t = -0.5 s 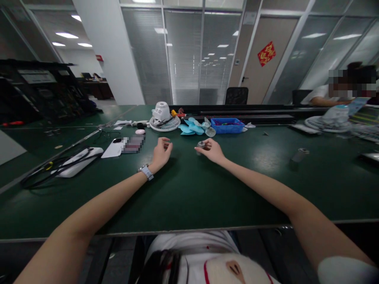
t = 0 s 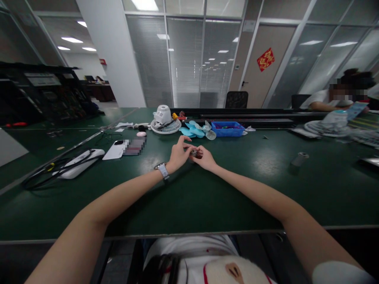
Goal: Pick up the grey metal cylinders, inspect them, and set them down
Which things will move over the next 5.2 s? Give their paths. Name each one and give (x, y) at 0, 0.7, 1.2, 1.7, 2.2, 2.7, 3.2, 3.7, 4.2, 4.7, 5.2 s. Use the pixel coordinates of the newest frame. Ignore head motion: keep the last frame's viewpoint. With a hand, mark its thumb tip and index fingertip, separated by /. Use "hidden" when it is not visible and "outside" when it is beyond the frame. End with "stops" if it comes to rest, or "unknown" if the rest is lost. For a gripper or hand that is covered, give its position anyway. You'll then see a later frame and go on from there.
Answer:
grey metal cylinder: (194, 153) (259, 143) (259, 145) (259, 148) (259, 148) (259, 148) (259, 148) (262, 146) (258, 143) (194, 156) (193, 157)
left hand: (193, 147)/(191, 140) (186, 160)/(184, 148) (163, 143)/(163, 145) (165, 144)/(163, 146) (166, 145)/(164, 147) (166, 145)/(164, 147) (166, 145)/(164, 147) (167, 145)/(165, 147) (168, 146)/(166, 148) (191, 154)/(189, 149) (188, 151)/(183, 145)
right hand: (189, 158)/(194, 153) (248, 143)/(257, 142) (244, 142)/(255, 135) (181, 160)/(182, 158) (258, 140)/(260, 140) (261, 141)/(262, 141) (262, 141)/(261, 142) (257, 143)/(261, 145) (250, 143)/(256, 143) (187, 162)/(190, 155) (187, 162)/(190, 156)

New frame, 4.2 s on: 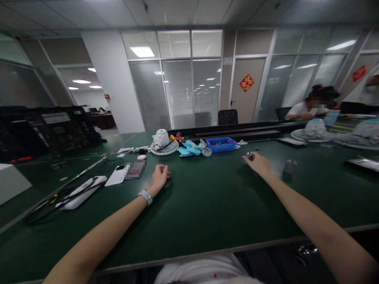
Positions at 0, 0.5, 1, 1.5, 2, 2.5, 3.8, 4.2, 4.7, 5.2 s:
grey metal cylinder: (249, 156) (191, 174) (190, 175) (210, 163) (246, 160) (246, 160) (249, 159) stops
left hand: (167, 166)/(165, 168) (188, 172)/(187, 167) (186, 169)/(181, 164) (184, 182)/(182, 174) (167, 171)/(172, 173) (165, 174)/(167, 178) (164, 175)/(166, 179) (158, 173)/(161, 176) (163, 174)/(166, 178) (163, 174)/(166, 178)
right hand: (242, 157)/(248, 156) (186, 180)/(188, 174) (185, 181)/(188, 175) (208, 165)/(211, 162) (238, 158)/(249, 150) (184, 180)/(185, 179) (243, 160)/(248, 156) stops

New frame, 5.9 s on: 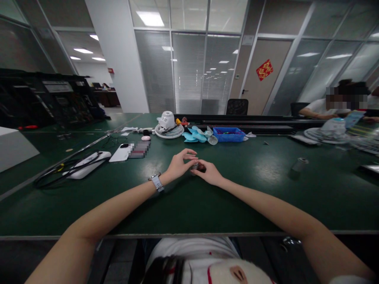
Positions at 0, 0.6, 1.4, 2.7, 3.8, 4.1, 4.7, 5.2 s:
grey metal cylinder: (195, 167) (195, 167) (264, 151) (261, 153) (261, 153) (261, 153) (264, 151) (264, 151)
left hand: (198, 161)/(196, 155) (189, 169)/(187, 162) (170, 149)/(172, 150) (172, 150)/(173, 152) (175, 151)/(175, 156) stops
right hand: (192, 172)/(192, 166) (192, 174)/(192, 165) (257, 151)/(269, 148) (259, 142)/(259, 138) (264, 147)/(265, 145) (264, 149)/(264, 146) (256, 153)/(265, 150) (258, 152)/(265, 151)

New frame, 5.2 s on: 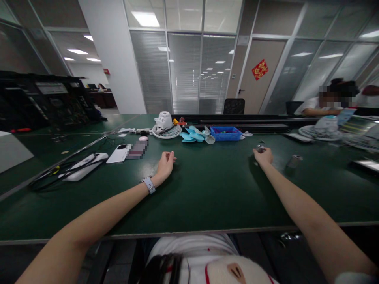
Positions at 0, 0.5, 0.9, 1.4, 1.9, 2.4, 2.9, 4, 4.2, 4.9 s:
grey metal cylinder: (260, 149) (202, 157) (194, 166) (194, 164) (253, 147) (257, 150) stops
left hand: (173, 152)/(172, 155) (186, 160)/(184, 156) (196, 160)/(198, 160) (184, 165)/(184, 164) (178, 155)/(179, 154) (172, 151)/(171, 154) stops
right hand: (254, 150)/(261, 149) (200, 160)/(203, 154) (191, 171)/(192, 163) (191, 172)/(192, 163) (246, 148)/(253, 146) (225, 151)/(228, 142) (187, 169)/(180, 170) (260, 144)/(256, 142) (257, 147)/(256, 143) (251, 152)/(259, 149)

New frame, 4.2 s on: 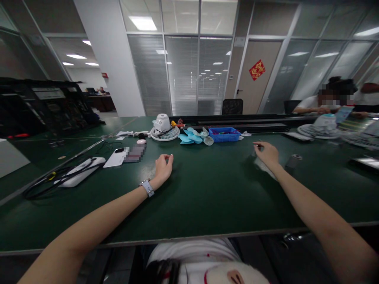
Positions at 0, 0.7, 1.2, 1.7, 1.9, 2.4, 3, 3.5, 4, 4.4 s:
grey metal cylinder: (257, 150) (257, 150) (257, 150) (200, 157) (190, 165) (189, 165) (214, 152) (252, 150) stops
left hand: (172, 155)/(170, 158) (169, 156)/(168, 157) (169, 156)/(169, 157) (180, 158)/(180, 156) (188, 160)/(191, 157) (187, 157)/(190, 158) (184, 166)/(184, 165) (176, 157)/(177, 157) (170, 154)/(169, 157) (171, 154)/(170, 157)
right hand: (255, 147)/(254, 143) (250, 153)/(258, 149) (252, 151)/(259, 149) (197, 161)/(202, 155) (185, 170)/(189, 163) (185, 172)/(189, 164) (210, 155)/(215, 150) (247, 151)/(256, 149) (185, 168)/(184, 164) (187, 165)/(183, 165)

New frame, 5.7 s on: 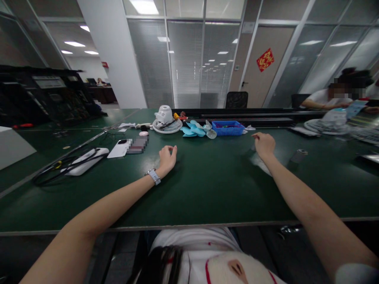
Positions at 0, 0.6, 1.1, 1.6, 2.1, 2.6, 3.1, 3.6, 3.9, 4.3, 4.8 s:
grey metal cylinder: (254, 146) (254, 146) (257, 144) (257, 143) (257, 144) (222, 142) (194, 160) (193, 159) (194, 160) (233, 141) (262, 144)
small dark screw: hidden hidden hidden hidden hidden hidden hidden (189, 148) (187, 162) stops
left hand: (175, 147)/(174, 150) (175, 147)/(174, 150) (175, 147)/(174, 150) (175, 154)/(173, 150) (174, 157)/(174, 150) (177, 153)/(176, 148) (195, 155)/(197, 152) (189, 150)/(185, 147) (187, 163)/(185, 158) stops
right hand: (256, 138)/(253, 136) (258, 137)/(258, 135) (249, 144)/(264, 140) (252, 145)/(260, 142) (252, 146)/(259, 142) (220, 145)/(225, 141) (192, 165)/(193, 157) (192, 166)/(191, 156) (192, 167)/(192, 157) (229, 144)/(234, 139) (257, 147)/(268, 144)

